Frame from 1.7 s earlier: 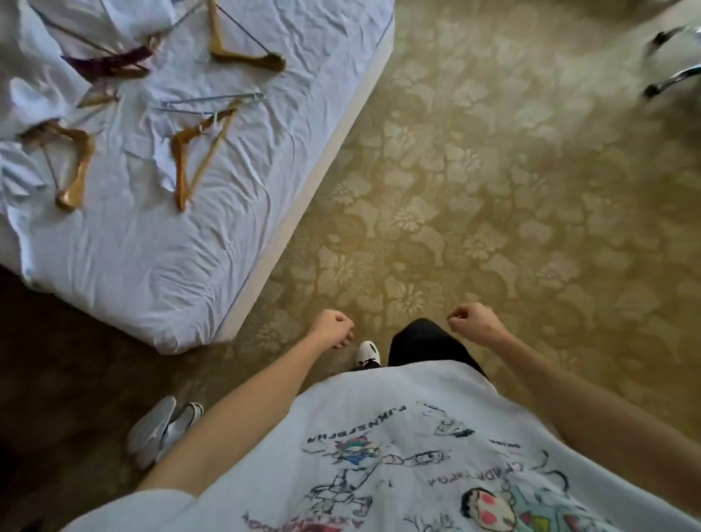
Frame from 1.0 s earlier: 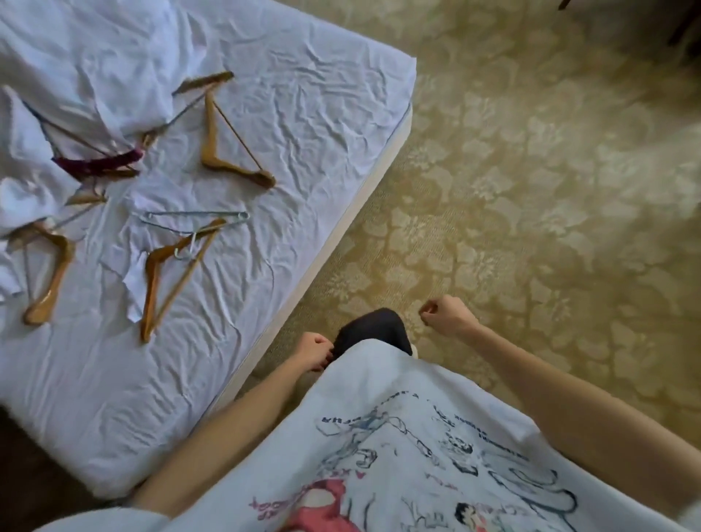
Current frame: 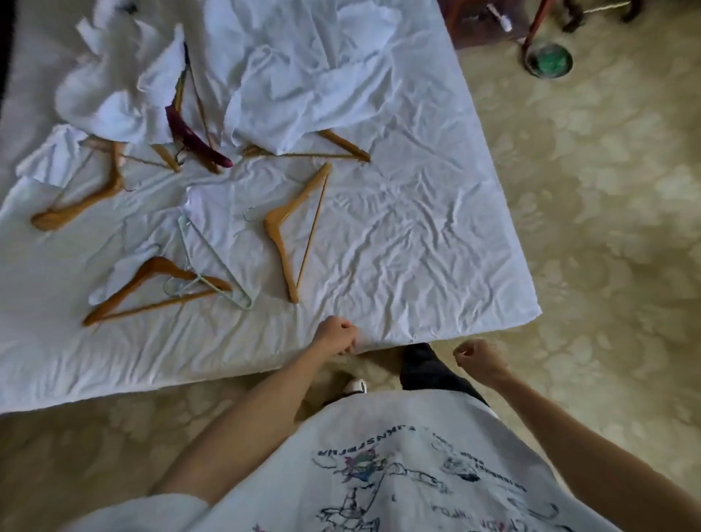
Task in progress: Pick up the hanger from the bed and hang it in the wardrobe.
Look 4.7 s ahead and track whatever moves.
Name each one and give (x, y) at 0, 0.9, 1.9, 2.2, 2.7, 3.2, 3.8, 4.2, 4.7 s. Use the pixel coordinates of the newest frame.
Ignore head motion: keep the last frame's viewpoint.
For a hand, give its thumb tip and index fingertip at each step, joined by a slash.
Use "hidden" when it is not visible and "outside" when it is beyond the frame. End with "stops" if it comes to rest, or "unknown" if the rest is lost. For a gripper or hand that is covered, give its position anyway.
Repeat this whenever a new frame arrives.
wide-shouldered wooden hanger: (280, 225) (277, 224) (302, 262) (317, 255) (288, 238) (295, 267) (295, 254) (288, 251) (228, 361)
slim wooden hanger: (323, 140) (323, 137) (396, 201) (390, 182) (375, 174) (391, 198) (378, 206) (323, 200) (226, 302)
left hand: (352, 331)/(355, 341) (278, 243)/(276, 247) (311, 260)/(315, 272) (329, 254)/(336, 263) (300, 236)/(307, 246) (307, 264)/(315, 274) (304, 250)/(312, 259) (299, 228)/(306, 237) (236, 349)/(243, 355)
right hand: (458, 358)/(453, 359) (353, 152)/(353, 152) (399, 247)/(404, 247) (392, 210)/(394, 213) (392, 195)/(397, 204) (350, 206)/(356, 218) (343, 213)/(343, 215) (329, 203)/(327, 211) (246, 332)/(254, 335)

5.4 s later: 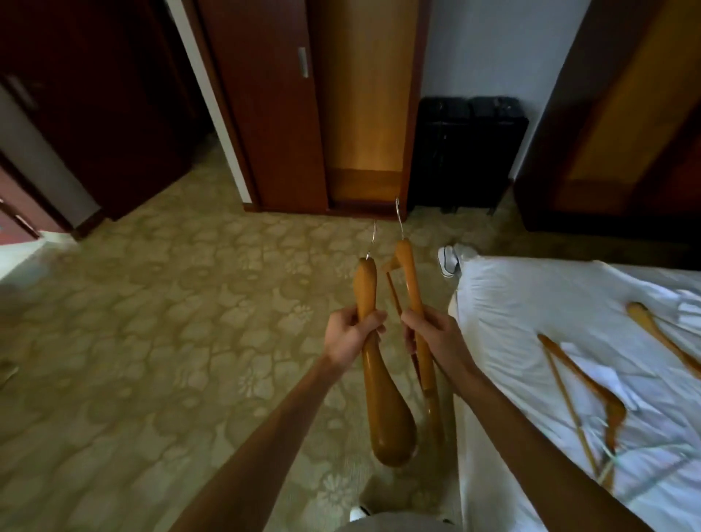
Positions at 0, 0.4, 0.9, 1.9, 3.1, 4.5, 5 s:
wide-shouldered wooden hanger: (369, 318) (339, 227) (323, 131) (329, 45) outside outside outside
slim wooden hanger: (414, 302) (363, 205) (343, 108) (342, 28) outside hidden hidden
left hand: (385, 314)/(381, 322) (349, 221)/(349, 230) (330, 126)/(330, 136) (333, 39)/(334, 46) outside outside outside
right hand: (404, 312)/(401, 328) (361, 222)/(358, 236) (343, 125)/(339, 134) (342, 38)/(339, 42) outside unknown

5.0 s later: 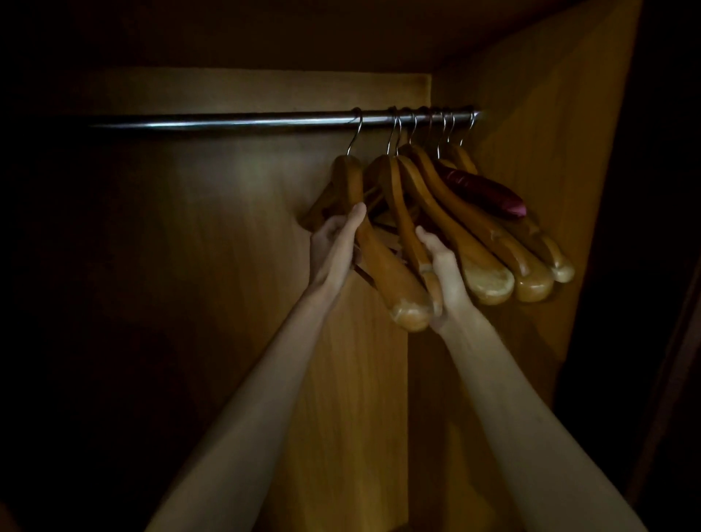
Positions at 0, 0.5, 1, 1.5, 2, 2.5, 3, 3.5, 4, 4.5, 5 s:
left hand: (360, 209)/(365, 231) (365, 212)/(381, 230) (434, 524)/(435, 531) outside unknown

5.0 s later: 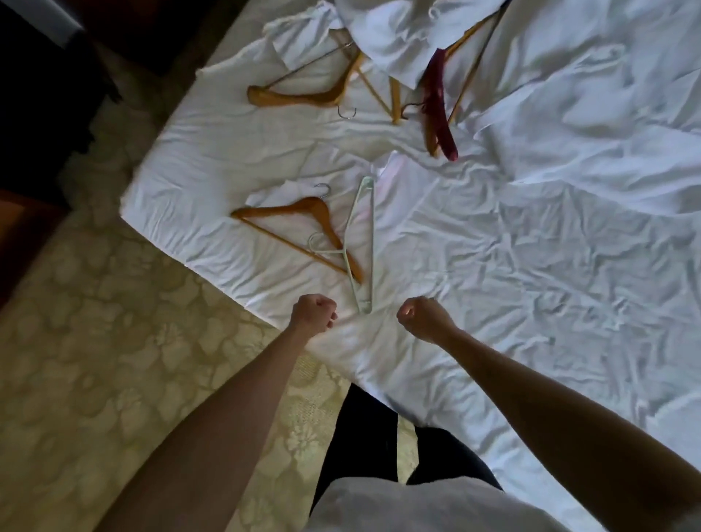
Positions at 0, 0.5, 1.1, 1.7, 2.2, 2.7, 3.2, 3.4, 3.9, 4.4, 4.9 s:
orange-brown wooden hanger: (310, 214) (311, 210) (284, 209) (234, 292) outside outside outside outside outside outside outside
mint green plastic hanger: (358, 245) (357, 241) (369, 234) (298, 261) (60, 466) outside outside outside outside outside outside
left hand: (331, 307)/(334, 313) (327, 221)/(318, 225) (305, 222)/(303, 232) (242, 280)/(248, 289) outside/(34, 526) outside outside outside outside outside outside
right hand: (407, 315)/(403, 323) (345, 277)/(355, 274) (373, 268)/(374, 275) (295, 274)/(297, 286) (62, 485)/(99, 487) outside outside outside outside outside outside

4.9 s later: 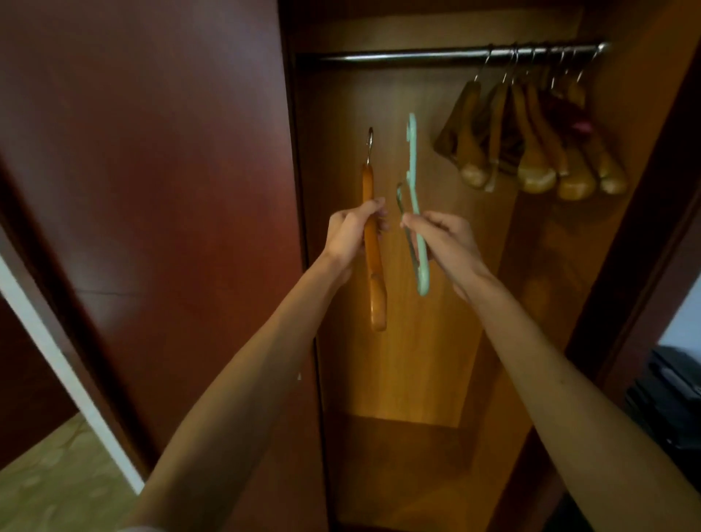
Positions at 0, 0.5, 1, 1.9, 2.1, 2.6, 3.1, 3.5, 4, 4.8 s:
orange-brown wooden hanger: (370, 219) (392, 106) (421, 90) (422, 112) (419, 114) hidden hidden hidden hidden hidden
mint green plastic hanger: (415, 208) (423, 96) (440, 81) (438, 96) (435, 101) hidden hidden hidden hidden hidden
left hand: (381, 204)/(388, 219) (402, 87)/(409, 105) (433, 74)/(434, 96) (429, 103)/(436, 126) (401, 147)/(412, 150) (427, 394)/(421, 402) outside outside outside unknown
right hand: (404, 217)/(400, 231) (412, 102)/(406, 116) (430, 85)/(426, 100) (434, 117)/(434, 129) (426, 151)/(431, 144) (442, 397)/(436, 396) outside outside unknown

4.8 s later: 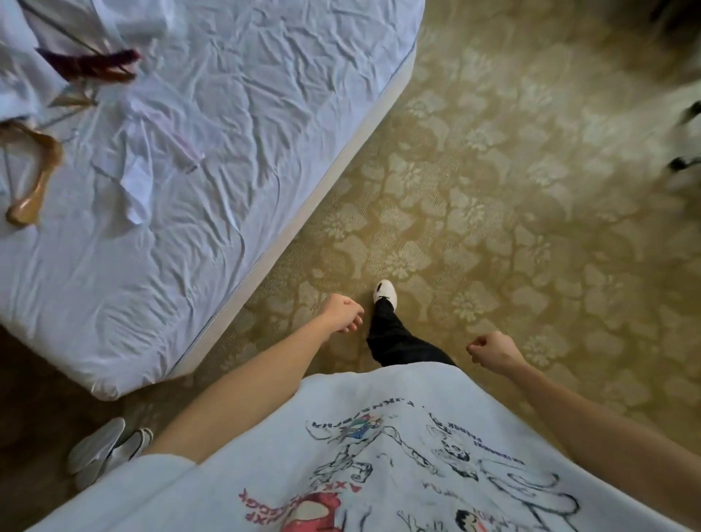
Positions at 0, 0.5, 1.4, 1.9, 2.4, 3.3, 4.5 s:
notched wooden hanger: (99, 72) (99, 72) (99, 72) (99, 72) (99, 72) (130, 110) (159, 142)
burgundy padded hanger: (90, 65) (90, 65) (90, 65) (90, 65) (82, 62) (146, 85) (194, 101)
left hand: (360, 310)/(362, 316) (296, 208)/(302, 216) (227, 50)/(234, 53) (136, 42)/(140, 40) (110, 72)/(118, 79) (174, 97)/(174, 105) (138, 106)/(146, 114)
right hand: (473, 350)/(476, 361) (362, 149)/(362, 158) (299, 21)/(298, 22) (156, 4)/(158, 12) (103, 59)/(111, 54) (179, 87)/(179, 86) (191, 81)/(171, 90)

